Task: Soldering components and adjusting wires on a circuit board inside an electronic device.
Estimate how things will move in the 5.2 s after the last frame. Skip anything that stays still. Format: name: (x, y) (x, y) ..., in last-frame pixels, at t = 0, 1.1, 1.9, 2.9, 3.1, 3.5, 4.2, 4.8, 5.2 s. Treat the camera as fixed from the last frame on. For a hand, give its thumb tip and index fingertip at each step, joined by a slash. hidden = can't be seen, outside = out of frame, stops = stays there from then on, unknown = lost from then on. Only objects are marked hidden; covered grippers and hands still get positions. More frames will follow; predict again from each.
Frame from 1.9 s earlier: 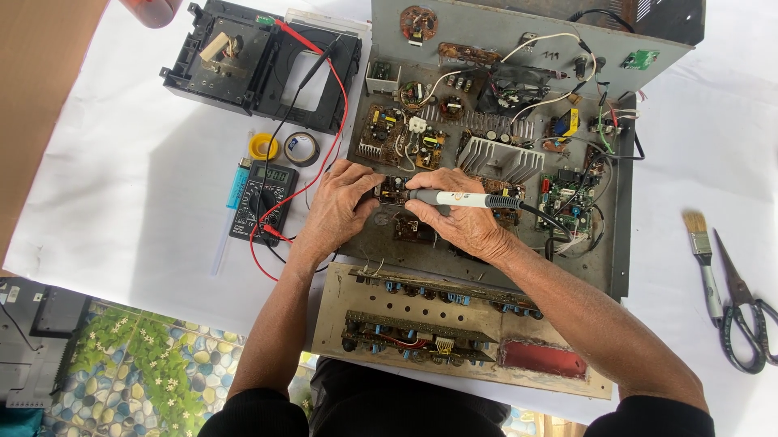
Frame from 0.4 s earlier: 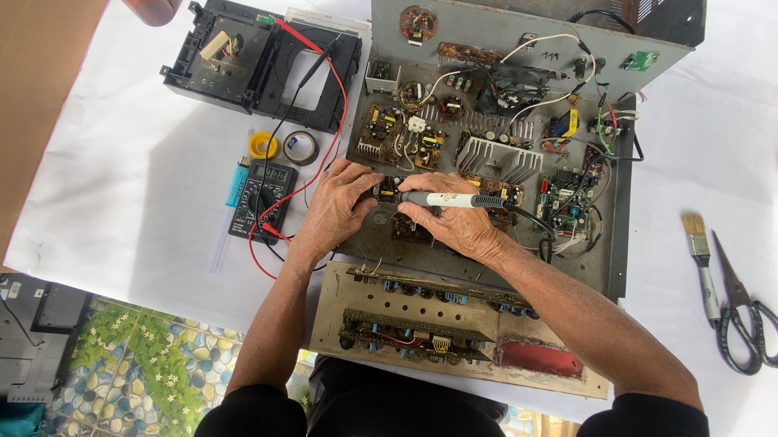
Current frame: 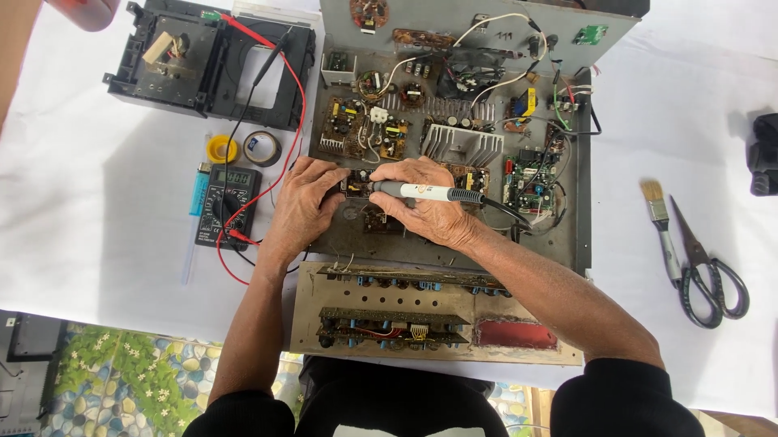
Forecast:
white and grey soldering iron: (416, 191) (414, 181) (410, 178) (397, 184) (396, 182) (402, 182) (399, 187) stops
right hand: (373, 196)/(376, 167) (377, 188)/(384, 169) (374, 178)/(378, 163) (372, 193)/(371, 171) (371, 193)/(370, 171) (374, 196)/(372, 171) (377, 198)/(372, 171) stops

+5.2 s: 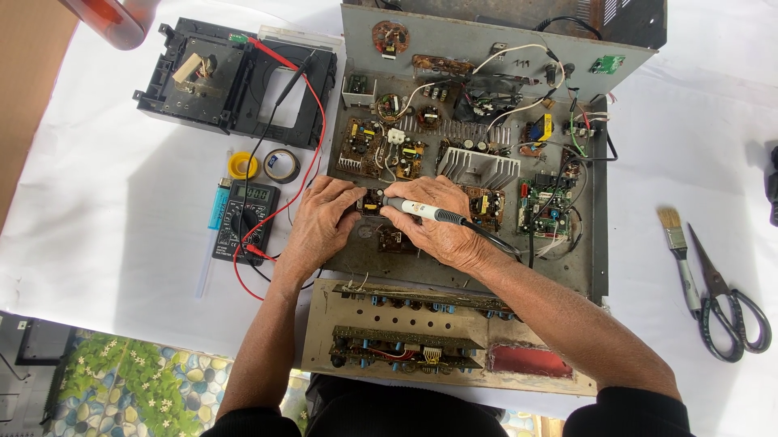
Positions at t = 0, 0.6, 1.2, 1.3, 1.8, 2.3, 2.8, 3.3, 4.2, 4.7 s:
white and grey soldering iron: (413, 209) (413, 210) (413, 208) (412, 208) (412, 208) (425, 198) (447, 187) (714, 101) (713, 199) (661, 204)
left hand: (359, 213)/(367, 192) (359, 214)/(368, 192) (359, 214)/(368, 192) (359, 213)/(367, 192) (359, 214)/(367, 192) (358, 214)/(367, 193) (358, 214)/(367, 193) (357, 216)/(365, 189) (378, 242)/(381, 215) (397, 281)/(404, 258)
right hand: (397, 224)/(388, 193) (387, 221)/(385, 194) (392, 220)/(387, 192) (391, 219)/(388, 190) (385, 218)/(389, 188) (398, 198)/(400, 180) (400, 192)/(407, 174) (740, 94)/(733, 93) (730, 183)/(710, 191) (666, 195)/(667, 203)

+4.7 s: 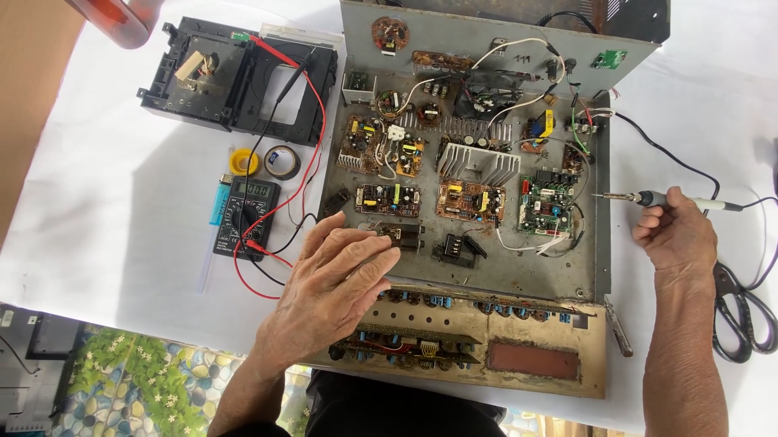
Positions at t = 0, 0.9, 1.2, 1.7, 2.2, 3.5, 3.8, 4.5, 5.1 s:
white and grey soldering iron: (666, 200) (659, 208) (649, 210) (648, 212) (653, 204) stops
short white wire: (416, 86) (416, 86) (416, 86) (416, 86) (416, 86) (416, 86) (416, 86) (416, 86) (459, 61)
left hand: (392, 276)/(398, 253) (402, 294)/(408, 274) (397, 296)/(403, 276) (403, 294)/(410, 274) (408, 297)/(416, 278) unknown
right hand: (672, 192)/(673, 200) (653, 215)/(668, 219) (647, 223)/(653, 203) (645, 222)/(648, 205) (672, 206)/(663, 181) (498, 240)/(512, 237) (512, 217)/(520, 220) (511, 219)/(517, 223) (484, 52)/(478, 53)

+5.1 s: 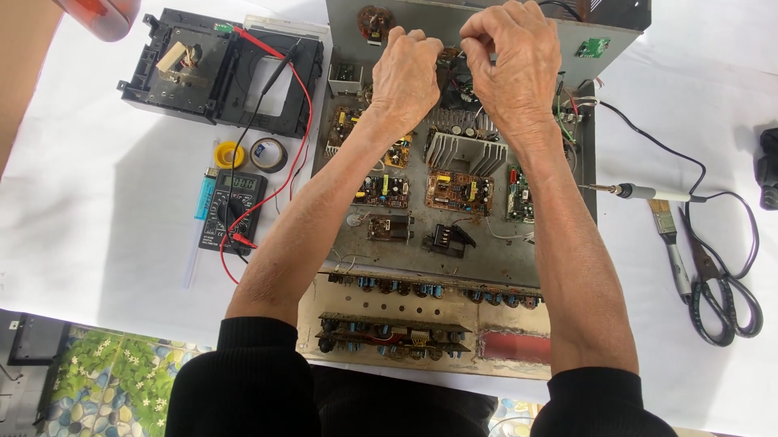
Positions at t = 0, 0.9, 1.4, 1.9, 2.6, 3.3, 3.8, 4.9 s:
short white wire: (450, 51) (440, 68) (439, 70) (449, 77) (471, 80) stops
left hand: (422, 71)/(431, 66) (421, 76)/(427, 84) (426, 74)/(445, 76) (439, 67)/(450, 70) (454, 83)/(463, 82) (443, 87)/(455, 92) (425, 103)/(449, 95) (447, 88)/(458, 92)
right hand: (475, 41)/(469, 41) (470, 60)/(458, 49) (451, 69)/(457, 75) (464, 84)/(460, 82) (484, 69)/(485, 77) (493, 71)/(497, 84) (501, 55)/(503, 72) (489, 85)/(491, 86)

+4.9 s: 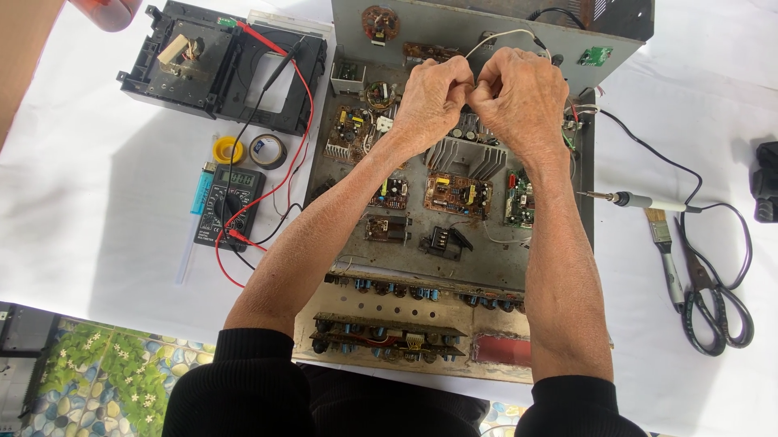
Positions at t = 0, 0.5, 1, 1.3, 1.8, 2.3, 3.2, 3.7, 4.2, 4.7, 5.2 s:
metal tweezers: hidden hidden hidden (608, 319) (598, 320) (594, 297) (597, 281) (598, 276) stops
short white wire: (470, 87) (473, 86) (480, 98) (472, 87) (459, 90) (457, 98) (455, 87) (462, 88) (409, 97) stops
left hand: (448, 92)/(459, 96) (440, 97)/(456, 98) (444, 108)/(462, 102) (444, 98)/(463, 98) (439, 92)/(453, 99) (437, 97)/(449, 105) (437, 87)/(443, 99) (452, 85)/(438, 98) (418, 89)/(430, 64) (190, 169)/(185, 152) (197, 185)/(201, 175)
right hand: (489, 90)/(492, 92) (497, 83)/(490, 89) (563, 107)/(562, 104) (637, 196)/(638, 197) (592, 326)/(601, 319) (598, 319)/(602, 305) (600, 307)/(607, 300) stops

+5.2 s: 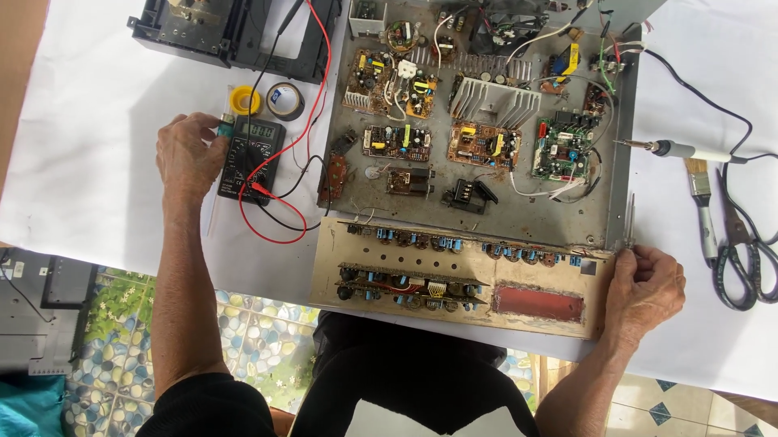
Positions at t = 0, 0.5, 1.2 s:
blue lighter: (225, 130) (210, 128) (373, 147)
left hand: (218, 136)/(221, 126) (201, 138)/(200, 129) (367, 145)/(367, 138)
right hand: (631, 256)/(638, 253) (631, 256)/(640, 252) (664, 216)/(673, 211)

